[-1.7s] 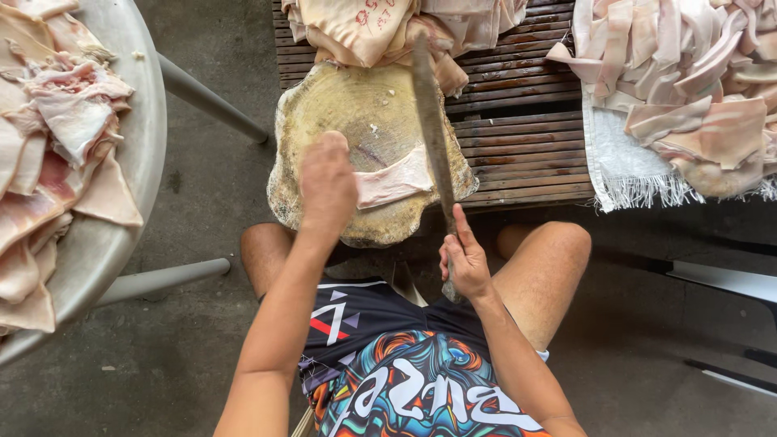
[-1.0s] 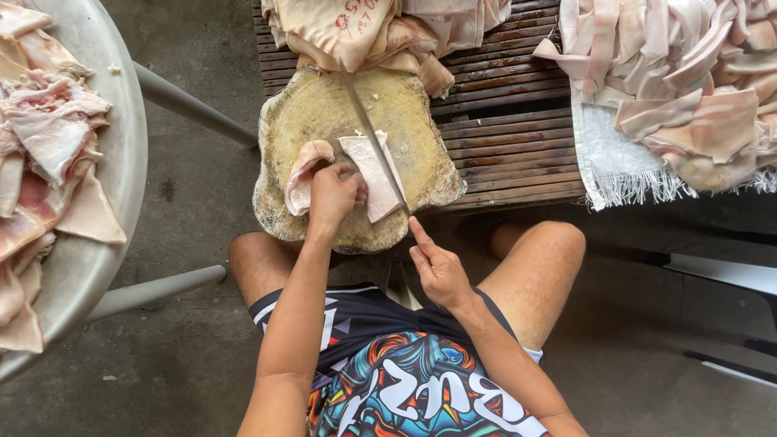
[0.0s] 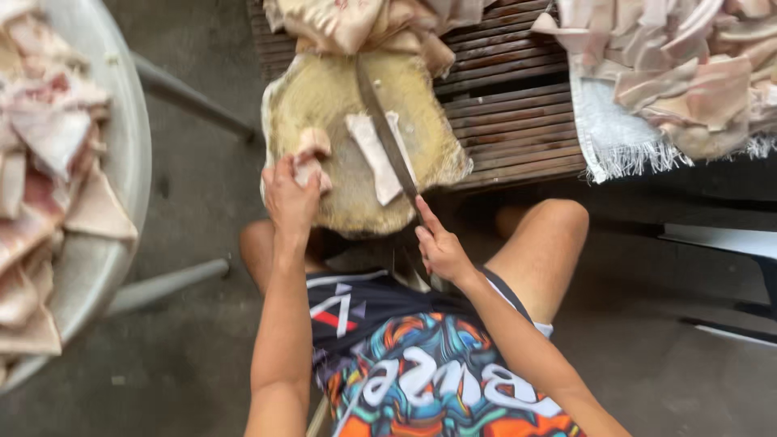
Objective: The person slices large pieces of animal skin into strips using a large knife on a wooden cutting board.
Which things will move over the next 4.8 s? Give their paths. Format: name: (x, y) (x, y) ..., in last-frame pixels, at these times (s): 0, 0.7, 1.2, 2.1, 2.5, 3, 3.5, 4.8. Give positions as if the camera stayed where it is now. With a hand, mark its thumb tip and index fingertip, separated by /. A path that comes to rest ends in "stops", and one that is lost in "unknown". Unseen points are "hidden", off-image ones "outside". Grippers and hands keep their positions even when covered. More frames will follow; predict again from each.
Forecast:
large knife: (392, 148) (373, 175) (394, 138) (349, 177) (388, 153) (435, 128) (415, 138) (421, 140)
curled fatty skin strip: (311, 158) (317, 169) (326, 184) (322, 188) (324, 184) (335, 176) (342, 194) (343, 147)
left hand: (316, 178)/(292, 161) (296, 161)/(304, 149) (289, 194)/(304, 190) (297, 221)/(295, 224) (280, 205)/(278, 194) (339, 161)/(347, 167) (327, 184)/(358, 210) (345, 154)/(322, 151)
right hand: (420, 239)/(421, 207) (417, 254)/(412, 221) (426, 214)/(424, 181) (414, 250)/(403, 224) (435, 238)/(431, 206) (457, 217)/(463, 182) (447, 220)/(448, 186) (450, 217)/(450, 183)

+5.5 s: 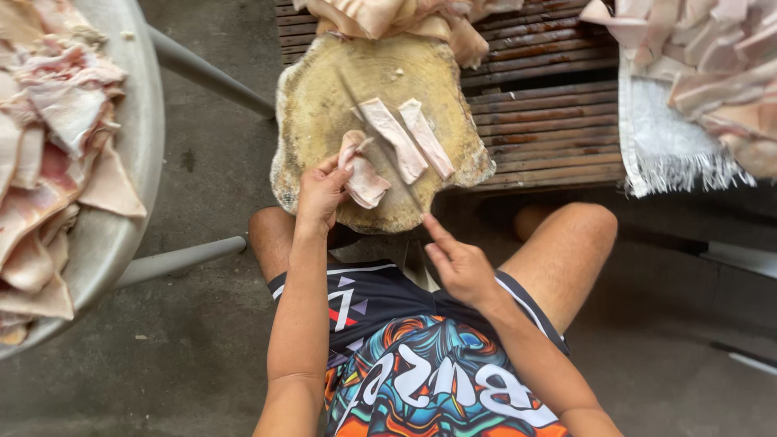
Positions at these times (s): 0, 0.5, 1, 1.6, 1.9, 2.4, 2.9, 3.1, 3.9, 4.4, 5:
large knife: (388, 158) (376, 158) (358, 157) (377, 187) (375, 181) (412, 165) (403, 160) (449, 118) (469, 101) (464, 86) (559, 102)
flat pale skin strip with flared ends: (396, 138) (396, 138) (396, 138) (396, 138) (396, 138) (396, 138) (396, 138) (396, 138) (396, 138) (401, 90) (569, 51)
narrow pale skin strip: (426, 138) (426, 138) (426, 138) (426, 138) (426, 138) (426, 138) (426, 138) (426, 138) (426, 138) (426, 121) (505, 101)
curled fatty skin strip: (361, 170) (353, 173) (358, 172) (365, 183) (363, 181) (348, 181) (354, 168) (357, 161) (357, 161) (376, 162) (482, 107)
left hand: (351, 167)/(352, 153) (322, 157)/(342, 159) (360, 166)/(355, 154) (359, 166)/(350, 152) (363, 178)/(359, 165) (342, 183)/(344, 168) (340, 131)/(374, 126) (359, 119)/(363, 106) (89, 66)/(80, 60) (451, 131)/(388, 93) (487, 113)/(466, 72)
right hand: (430, 249)/(430, 220) (415, 251)/(413, 213) (405, 257)/(399, 220) (430, 278)/(420, 245) (428, 267)/(418, 234) (455, 245)/(450, 212) (462, 235)/(446, 204) (489, 204)/(480, 172) (496, 192)/(497, 158) (474, 196)/(489, 157) (547, 219)/(574, 184)

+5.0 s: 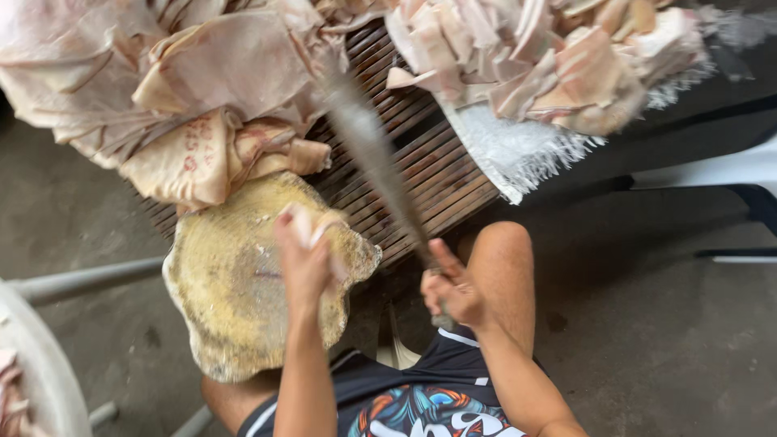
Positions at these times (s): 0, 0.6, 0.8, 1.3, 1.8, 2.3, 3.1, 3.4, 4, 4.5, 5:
large knife: (388, 182) (399, 137) (352, 212) (342, 239) (340, 239) (337, 239) (339, 240) (343, 241) (346, 244) (348, 247) (339, 249)
skin slab with red stamp: (185, 160) (177, 154) (216, 151) (146, 199) (261, 268) (268, 284) (273, 279) (268, 274) (262, 272) (255, 281) (290, 274)
pale pink skin slab: hidden hidden hidden (222, 182) (220, 210) stops
left hand: (327, 230)/(293, 202) (229, 162)/(206, 147) (207, 165)/(194, 154) (80, 220)/(86, 201) (222, 332)/(227, 321) (241, 344)/(211, 332) (245, 371)/(245, 355) (304, 355)/(280, 325) (310, 292)/(292, 270) (196, 339)/(181, 306) (209, 314)/(227, 293)
right hand: (434, 284)/(438, 245) (429, 235)/(436, 194) (395, 285)/(391, 244) (392, 295)/(382, 260) (386, 290)/(376, 256) stops

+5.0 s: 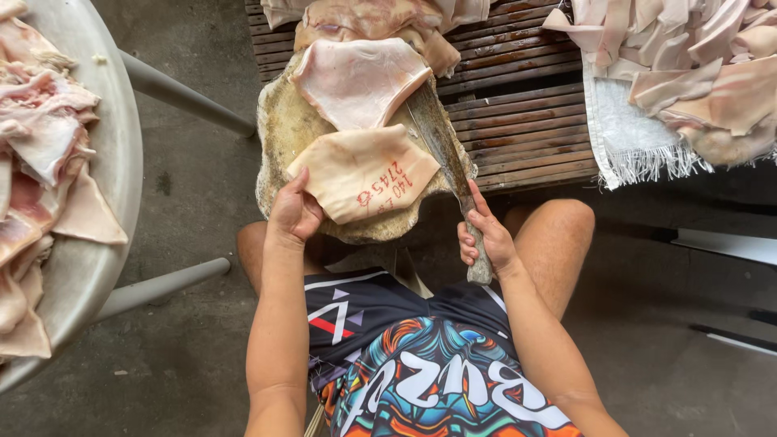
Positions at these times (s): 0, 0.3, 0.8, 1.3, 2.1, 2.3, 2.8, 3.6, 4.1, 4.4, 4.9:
large knife: (447, 158) (447, 152) (444, 149) (450, 154) (444, 151) (444, 153) (441, 152) (447, 152) (448, 138) (422, 163) (417, 197)
skin slab with red stamp: (364, 174) (332, 177) (365, 174) (378, 176) (349, 132) (340, 134) (336, 134) (348, 138) stops
left hand: (302, 163)/(320, 155) (297, 169)/(306, 161) (339, 177)/(292, 150) (334, 165)/(320, 158) (334, 120)/(324, 112) (391, 200)/(379, 196) (379, 179)/(365, 171) (402, 161)/(383, 149) (387, 154)/(389, 154) (383, 149)/(386, 146) (383, 155)/(385, 154)
right hand: (472, 209)/(470, 178) (475, 209)/(473, 179) (469, 206)/(466, 175) (471, 204)/(468, 172) (470, 205)/(466, 172) (471, 208)/(466, 176) (468, 206)/(464, 174) (468, 204)/(465, 173) (461, 239)/(471, 198) (460, 275)/(464, 235) (469, 297)/(467, 262)

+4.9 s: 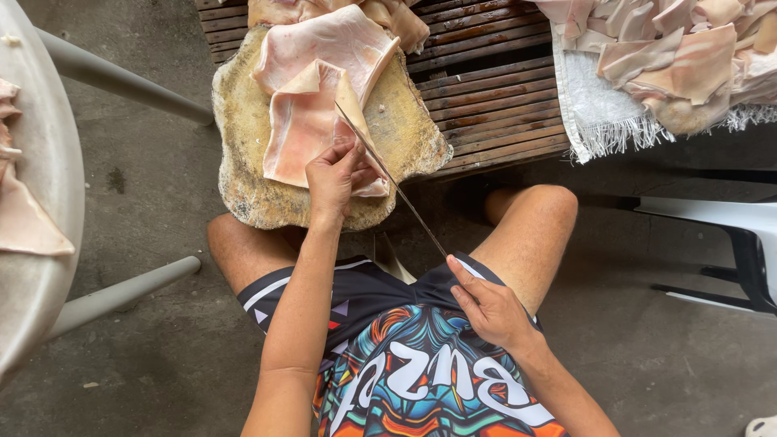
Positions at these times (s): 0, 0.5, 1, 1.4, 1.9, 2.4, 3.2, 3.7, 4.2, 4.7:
large knife: (397, 191) (376, 160) (365, 154) (444, 169) (409, 170) (370, 178) (382, 214) (423, 200) (342, 209) (413, 126)
skin slab with red stamp: (318, 131) (319, 127) (311, 128) (318, 116) (321, 119) (306, 122) (305, 118) (314, 125) (321, 126) (314, 129)
thin fat trimming: hidden hidden hidden hidden hidden hidden (344, 189) (335, 213) (327, 231) (308, 178)
left hand: (360, 146)/(362, 145) (356, 148)/(359, 154) (351, 151)/(354, 149) (375, 147)/(367, 149) (370, 161)/(368, 162) (356, 176)/(357, 176) (345, 195)/(343, 191) (334, 227)/(328, 225) (328, 234)/(320, 237) (327, 167)/(325, 171)
right hand: (454, 291)/(451, 256) (446, 256)/(438, 219) (434, 241)/(425, 203) (498, 274)/(495, 233) (457, 268)/(451, 227) (434, 277)/(427, 238) (452, 299)/(439, 261) (482, 296)/(471, 256) (424, 289)/(409, 254) (448, 205)/(445, 168)

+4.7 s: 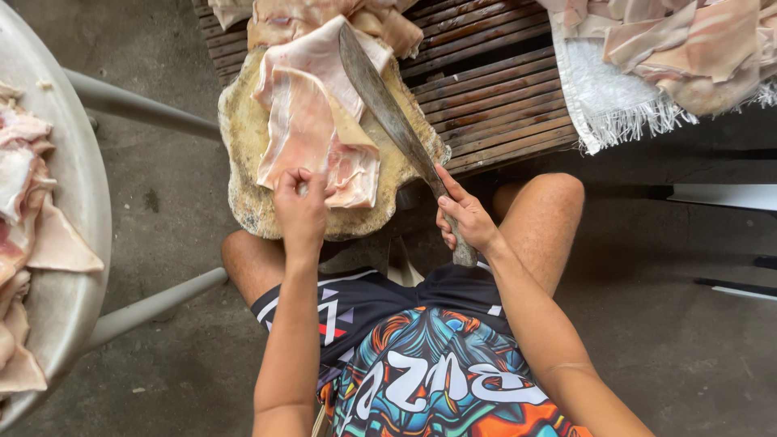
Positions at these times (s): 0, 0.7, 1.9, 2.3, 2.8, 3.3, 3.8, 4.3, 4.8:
large knife: (401, 127) (356, 132) (397, 118) (406, 123) (410, 123) (426, 103) (446, 94) (386, 133) (386, 123)
skin slab with red stamp: (316, 140) (316, 140) (324, 177) (330, 173) (311, 159) (316, 183) (316, 183) (313, 178) (294, 130)
pale pink skin slab: (321, 55) (321, 55) (321, 55) (321, 55) (321, 55) (318, 68) outside outside outside
thin fat trimming: (302, 187) (306, 163) hidden hidden hidden hidden hidden hidden hidden
left hand: (320, 175)/(318, 179) (313, 156)/(317, 150) (278, 201)/(252, 179) (338, 145)/(325, 125) (261, 143)/(266, 129) (273, 93)/(224, 80) outside (280, 191)/(255, 188) (300, 194)/(315, 153)
right hand: (441, 203)/(437, 167) (407, 218)/(403, 177) (433, 196)/(433, 160) (437, 194)/(436, 157) (440, 192)/(439, 155) (449, 197)/(456, 156) (458, 189)/(469, 149) (423, 211)/(422, 173) (419, 199)/(420, 162)

